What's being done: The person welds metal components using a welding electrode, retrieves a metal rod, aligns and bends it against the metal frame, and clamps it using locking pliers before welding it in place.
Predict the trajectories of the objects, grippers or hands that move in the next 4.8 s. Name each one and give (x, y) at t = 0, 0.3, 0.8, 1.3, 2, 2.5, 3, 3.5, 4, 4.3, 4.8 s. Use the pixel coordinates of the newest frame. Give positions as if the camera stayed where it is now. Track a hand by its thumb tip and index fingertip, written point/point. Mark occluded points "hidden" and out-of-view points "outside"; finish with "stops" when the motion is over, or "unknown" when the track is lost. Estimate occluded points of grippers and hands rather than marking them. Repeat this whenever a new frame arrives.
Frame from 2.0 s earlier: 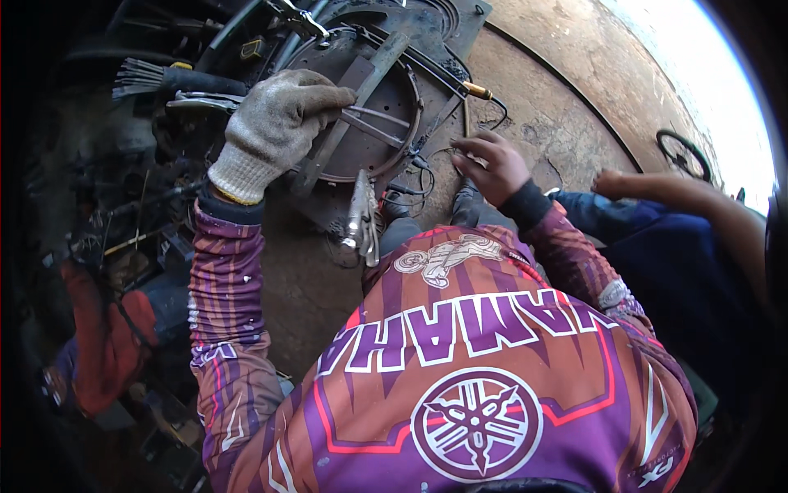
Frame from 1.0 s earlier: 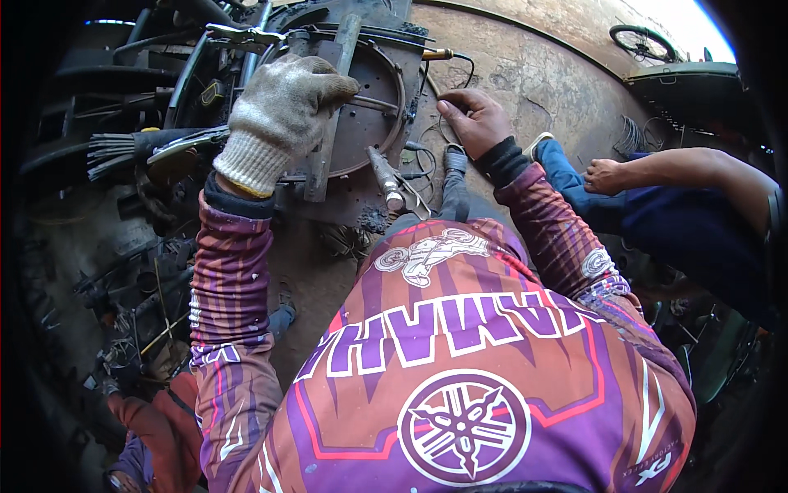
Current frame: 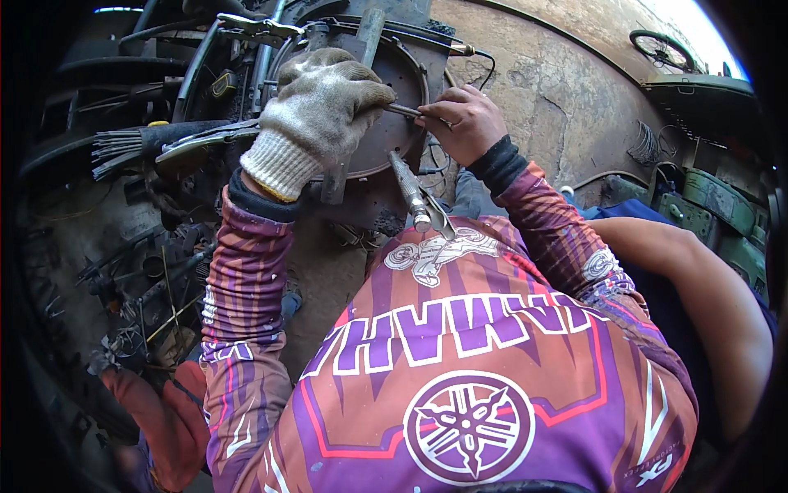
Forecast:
pair of curved metal rods: (398, 110) (386, 106) (400, 108) (397, 107) (403, 108) (399, 107) (397, 107) (355, 98) stops
left hand: (374, 107)/(382, 91) (370, 105)/(387, 85) (378, 108)/(384, 92) (375, 103)/(382, 88) (379, 105)/(382, 92) (376, 107)/(382, 91) (372, 108)/(383, 91) (318, 99)/(328, 74) (327, 97)/(333, 80) stops
right hand: (421, 122)/(425, 113) (423, 124)/(425, 114) (425, 122)/(425, 108) (441, 123)/(442, 110) (426, 119)/(427, 112) (422, 121)/(425, 113) (421, 121)/(422, 111) (418, 121)/(420, 110) (416, 119)/(418, 112) (416, 119)/(417, 112) (430, 113)/(427, 95)

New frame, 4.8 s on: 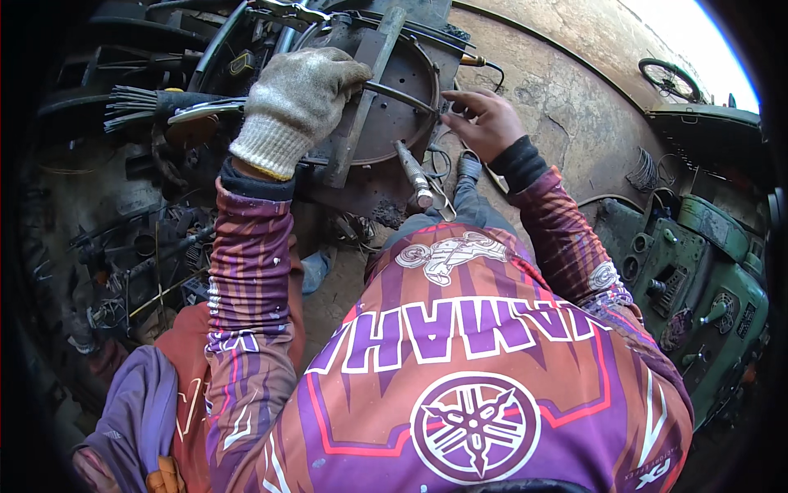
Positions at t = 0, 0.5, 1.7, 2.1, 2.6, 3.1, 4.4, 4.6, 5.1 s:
pair of curved metal rods: (379, 89) (379, 88) (386, 87) (388, 86) (394, 85) (393, 84) (391, 83) (395, 85) (407, 97)
left hand: (351, 83)/(361, 70) (350, 83)/(362, 69) (353, 79)/(366, 70) (353, 78)/(368, 69) (359, 77)/(367, 72) (356, 77)/(368, 70) (361, 79)/(367, 69) (373, 82)/(377, 69) (385, 91)/(392, 80)
right hand: (446, 115)/(445, 97) (437, 119)/(437, 111) (496, 108)/(497, 99) (488, 128)/(490, 120) (437, 115)/(441, 107) (436, 112)/(440, 108) (438, 113)/(441, 109) (437, 113)/(440, 110) (447, 114)/(449, 101)

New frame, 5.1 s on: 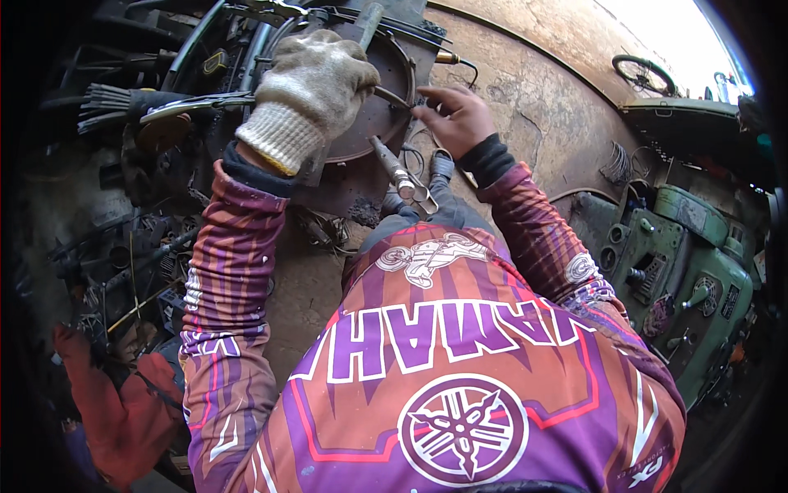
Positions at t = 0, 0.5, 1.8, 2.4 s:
pair of curved metal rods: (383, 94) (382, 96) (370, 114) (394, 100)
left hand: (360, 87)/(367, 76) (354, 88)/(366, 75) (336, 112)/(360, 86) (360, 105)/(384, 82)
right hand: (422, 111)/(425, 97) (475, 134)/(476, 126) (405, 135)/(404, 119) (471, 120)/(475, 108)

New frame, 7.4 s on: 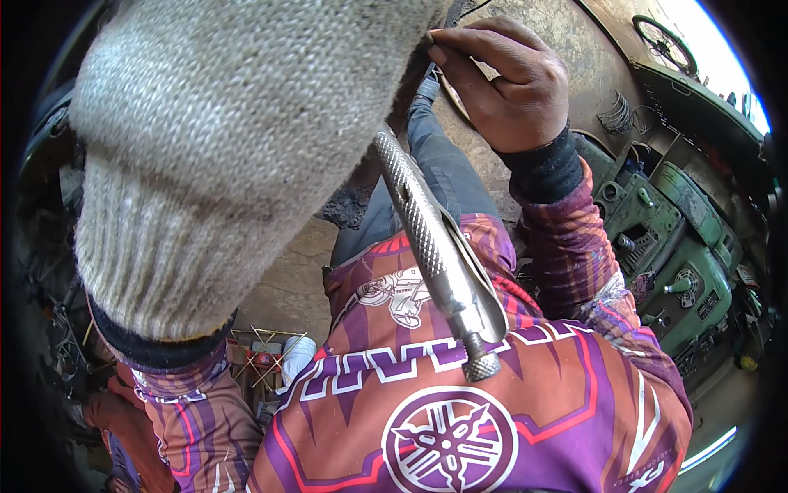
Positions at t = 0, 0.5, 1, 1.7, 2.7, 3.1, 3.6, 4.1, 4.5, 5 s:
pair of curved metal rods: hidden hidden hidden (379, 48) (392, 43) (418, 39) (430, 36) (190, 16) (196, 29) (191, 29)
right hand: (436, 56)/(436, 36) (474, 63)/(480, 36) (477, 87)/(483, 69) (413, 78)/(421, 48) (417, 70)/(421, 54) (495, 76)/(502, 57) (479, 124)/(479, 116) outside unknown

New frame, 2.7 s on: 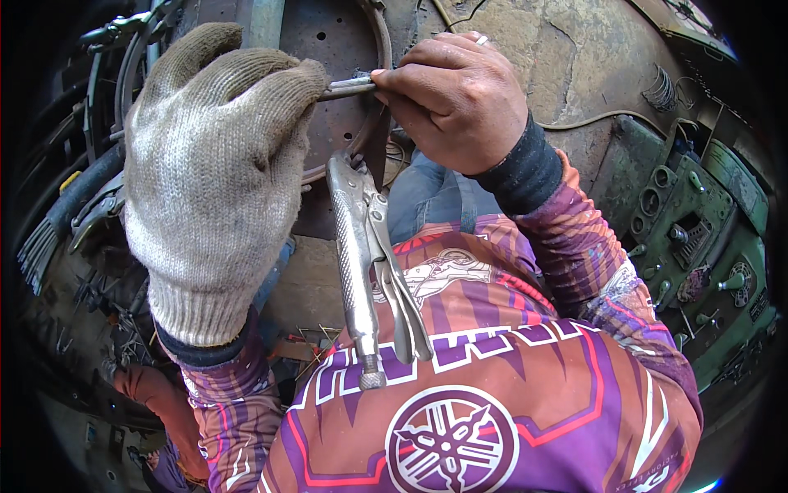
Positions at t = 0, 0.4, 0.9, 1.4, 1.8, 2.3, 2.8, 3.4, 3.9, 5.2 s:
pair of curved metal rods: (339, 89) (343, 89) (351, 84) (173, 105) (188, 104) (183, 108) (168, 113) (154, 116) (153, 116) (145, 125)
left hand: (281, 109)/(308, 69) (293, 105)/(319, 68) (297, 98)/(321, 59) (298, 104)/(296, 101) (299, 106)/(299, 98) (293, 95)/(296, 100) (291, 101)/(289, 94) (281, 108)/(283, 93) (280, 105)/(281, 90) (274, 109)/(283, 90)
right hand: (386, 99)/(385, 82) (486, 77)/(491, 54) (498, 125)/(499, 115) outside unknown

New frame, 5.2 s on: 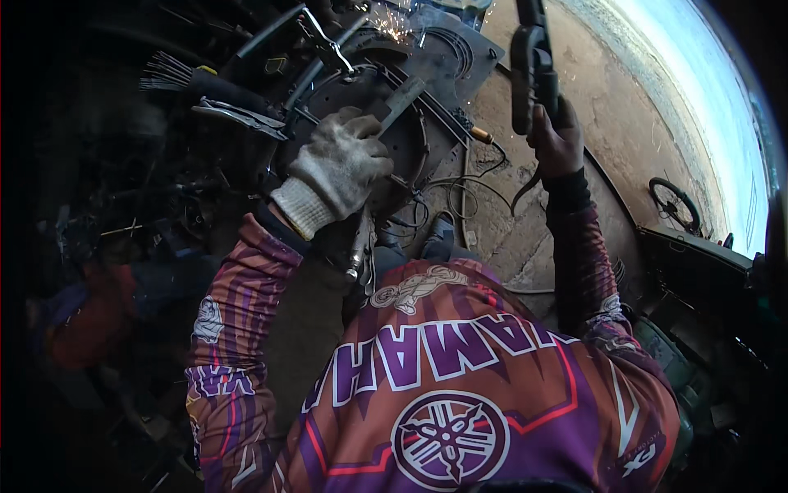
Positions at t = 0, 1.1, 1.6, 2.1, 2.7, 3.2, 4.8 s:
pair of curved metal rods: (308, 117) (447, 238) (439, 231) (436, 230) (440, 232) (449, 242) (453, 245)
welding electrode holder with electrode: (534, 68) (473, 368) (469, 368) (466, 371) (456, 371) (449, 367) (449, 363)
left hand: (374, 177)/(385, 172) (428, 224)/(448, 216) (416, 217)/(438, 213) (411, 220)/(437, 218) (423, 219)/(442, 214) (439, 231)/(454, 222) (443, 234)/(457, 226)
right hand: (534, 107)/(534, 96) (448, 356)/(462, 356) (448, 355)/(463, 353) (444, 356)/(459, 353) (439, 355)/(456, 349) (436, 357)/(454, 354) (438, 360)/(455, 358)

